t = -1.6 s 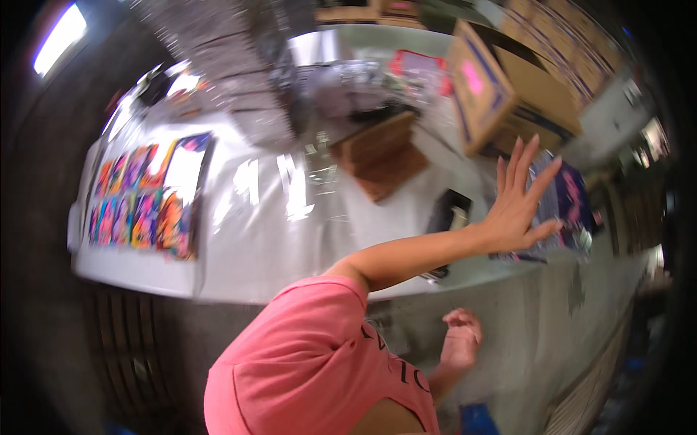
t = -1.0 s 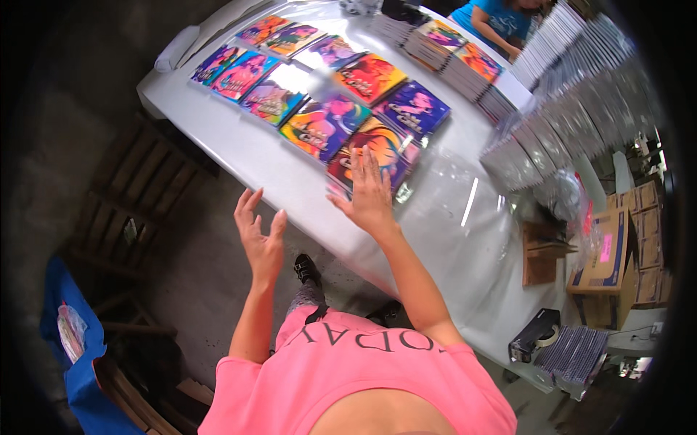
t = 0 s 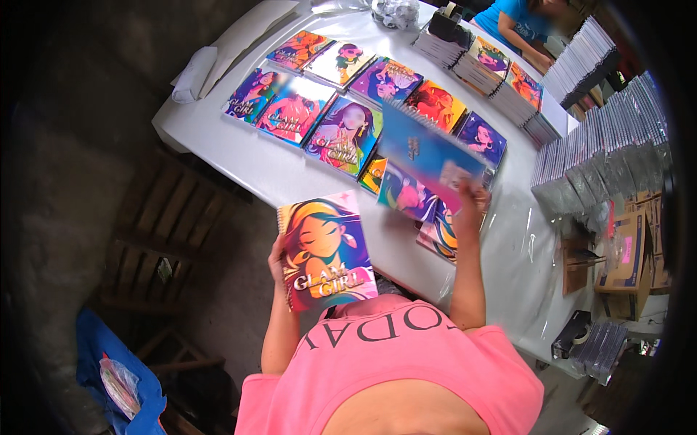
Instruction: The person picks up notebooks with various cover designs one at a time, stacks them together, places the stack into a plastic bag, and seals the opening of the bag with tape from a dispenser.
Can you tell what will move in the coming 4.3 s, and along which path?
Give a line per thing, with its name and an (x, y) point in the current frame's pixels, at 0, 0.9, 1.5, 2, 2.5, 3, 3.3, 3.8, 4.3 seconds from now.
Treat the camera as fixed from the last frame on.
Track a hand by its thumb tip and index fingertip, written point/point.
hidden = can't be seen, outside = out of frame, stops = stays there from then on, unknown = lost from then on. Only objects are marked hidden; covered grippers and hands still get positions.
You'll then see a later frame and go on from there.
spiral notebook with purple-haired girl and rainbow cover: (433, 154) (266, 186) (258, 185) hidden hidden hidden hidden hidden hidden
spiral notebook with green and purple cover: (345, 134) (278, 115) (224, 184) hidden hidden hidden hidden hidden hidden
spiral notebook with pink and blue cover: (295, 110) (295, 110) (303, 106) (235, 165) hidden hidden hidden hidden hidden
spiral notebook with teal and navy cover: (255, 92) (255, 92) (255, 92) (257, 91) (220, 137) (239, 125) (238, 114) (237, 106) hidden
spiral notebook with orange and violet cover: (298, 49) (298, 49) (298, 49) (298, 49) (298, 49) (269, 46) (268, 131) (255, 94) hidden
spiral notebook with cream sunglasses-girl cover: (341, 62) (341, 62) (341, 62) (341, 62) (341, 62) (341, 62) (341, 62) (273, 112) (273, 119)
left hand: (280, 233)/(304, 220) (222, 193)/(246, 181) (206, 204)/(223, 184) (207, 188)/(223, 161) (199, 161)/(219, 144) (209, 136)/(230, 129) (232, 140)/(251, 130) (220, 135)/(254, 129) (237, 133)/(266, 120)
right hand: (461, 182)/(453, 177) (292, 162)/(287, 150) (309, 115)/(311, 107) (241, 108)/(247, 88) (225, 151)/(219, 140) (287, 50)/(285, 48) (273, 83)/(263, 81) (256, 124)/(253, 113) (385, 91)/(389, 79)

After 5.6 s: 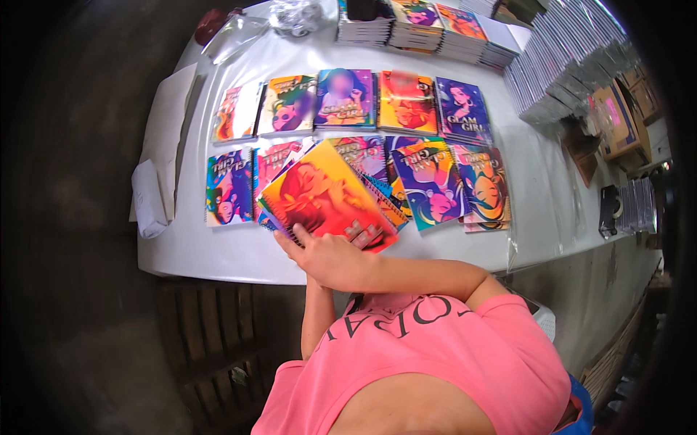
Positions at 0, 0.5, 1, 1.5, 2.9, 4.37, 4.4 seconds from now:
spiral notebook with red and yellow cover: (327, 201) (385, 228) hidden hidden hidden hidden hidden
spiral notebook with dark purple starry cover: (463, 110) (459, 111) (473, 249) (547, 255) hidden hidden hidden
stack of spiral notebooks: hidden hidden hidden (557, 268) (564, 194) (551, 190) (551, 191)
left hand: (294, 246)/(310, 206) (364, 253)/(367, 219) (407, 269)/(407, 234) (514, 234)/(511, 223) (552, 203)/(528, 198) (503, 207)/(500, 202) (504, 205)/(502, 202)
right hand: (307, 257)/(291, 233) (441, 140)/(437, 120) (497, 183)/(496, 181) (570, 283)/(577, 263) (563, 204)/(555, 190) (550, 192)/(543, 188) (550, 192)/(543, 188)

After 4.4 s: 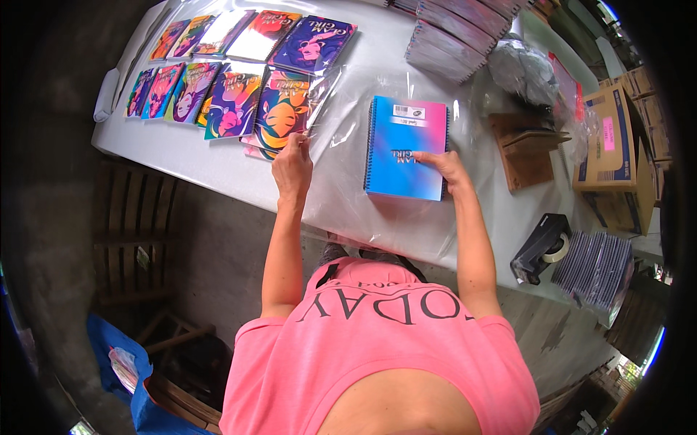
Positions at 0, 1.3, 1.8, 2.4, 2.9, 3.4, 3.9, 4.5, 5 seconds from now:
stack of spiral notebooks: (406, 149) (395, 136) stops
clear plastic wrapping bag: (376, 158) (393, 132) (390, 132) (398, 146) (398, 142) (385, 133) (387, 124) (373, 116) (376, 112)
left hand: (305, 139)/(303, 135) (386, 178)/(407, 123) (408, 182)/(404, 118) (380, 177)/(390, 139) (381, 173)/(397, 135) (382, 168)/(412, 137) (383, 172)/(416, 139) (386, 178)/(378, 116) (392, 181)/(401, 123)
right hand: (415, 156)/(418, 153) (403, 148)/(407, 148) (411, 141)/(440, 145) (442, 195)/(467, 187) (445, 188)/(462, 180) (388, 216)/(392, 188) (433, 78)/(437, 63) (413, 149)/(412, 144) (394, 150)/(390, 125)

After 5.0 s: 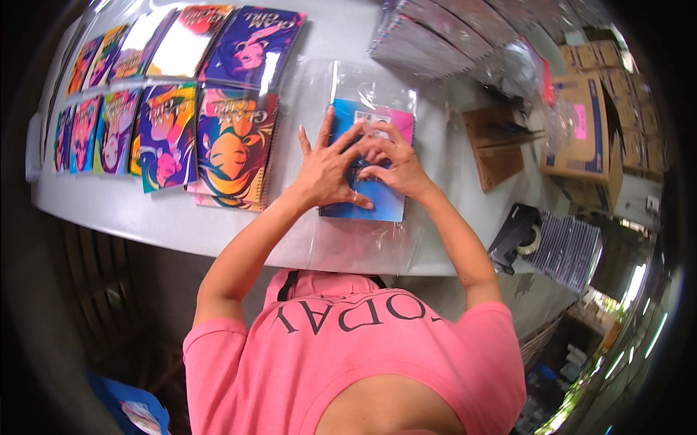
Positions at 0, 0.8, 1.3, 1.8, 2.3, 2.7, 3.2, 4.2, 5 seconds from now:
stack of spiral notebooks: (368, 161) (368, 161) (368, 161) (368, 161) (368, 161) (368, 161) (368, 161) (388, 184) (385, 180)
clear plastic wrapping bag: (366, 169) (362, 173) (360, 171) (354, 165) (352, 164) (362, 170) (369, 167) (386, 203) (385, 209)
left hand: (368, 208)/(372, 139) (355, 166)/(360, 144) (348, 156)/(350, 129) (337, 165)/(349, 122) (332, 162)/(346, 121) (349, 169)/(356, 125) (358, 174)/(359, 122) (374, 260)/(319, 147) (334, 234)/(394, 212)
right hand: (367, 173)/(363, 148) (354, 168)/(362, 132) (351, 163)/(357, 122) (514, 264)/(518, 266) (490, 269)/(486, 267) (423, 192)/(414, 200) (366, 156)/(396, 147) (411, 246)/(454, 153) (395, 237)/(423, 189)

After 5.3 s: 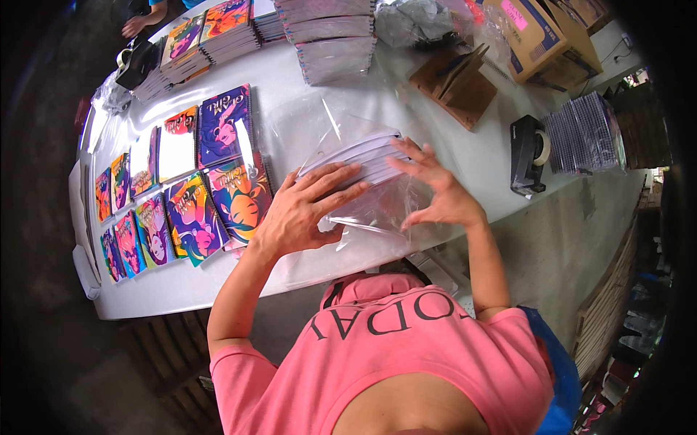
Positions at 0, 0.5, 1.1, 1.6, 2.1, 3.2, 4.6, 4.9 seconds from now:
left hand: (333, 230)/(366, 187) (326, 236)/(360, 177) (313, 237)/(351, 181) (331, 235)/(374, 187) (339, 209)/(364, 186) (330, 159)/(321, 147) (339, 192)/(347, 193) (344, 195)/(344, 200)
right hand: (408, 219)/(402, 146) (488, 180)/(503, 135) (546, 189)/(537, 188) (421, 170)/(399, 108) (424, 175)/(389, 114) (357, 145)/(346, 120) (537, 204)/(533, 194) (537, 198)/(535, 192)

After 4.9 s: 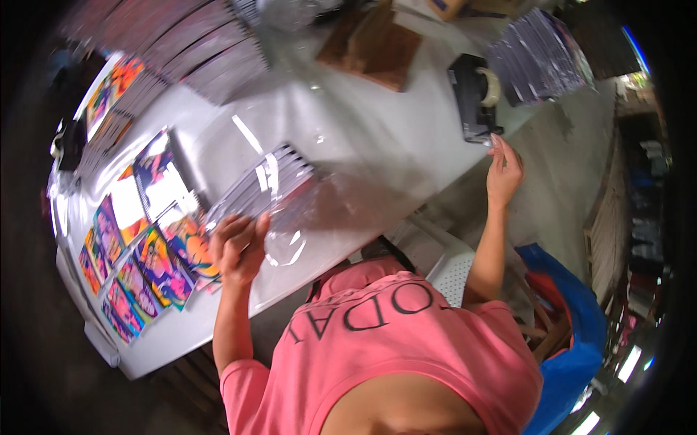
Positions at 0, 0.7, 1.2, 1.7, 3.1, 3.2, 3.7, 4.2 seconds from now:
stack of spiral notebooks: (259, 190) (282, 179) (258, 192) (283, 187) (271, 193) (269, 193) (272, 190) (266, 186)
clear plastic wrapping bag: (271, 203) (289, 192) (275, 212) (297, 207) (286, 215) (283, 212) (285, 209) (279, 202)
left hand: (264, 216)/(262, 224) (280, 226)/(255, 181) (272, 210)/(188, 128) (280, 230)/(240, 212) (272, 262)/(273, 212) (273, 259)/(278, 202) (268, 264)/(285, 200) (258, 270)/(289, 200)
right hand: (497, 145)/(493, 138) (286, 203)/(299, 223) (291, 229)/(262, 228) (315, 216)/(295, 130) (335, 221)/(287, 216) (334, 223)/(291, 216) (212, 102)/(203, 86) (492, 116)/(487, 123)

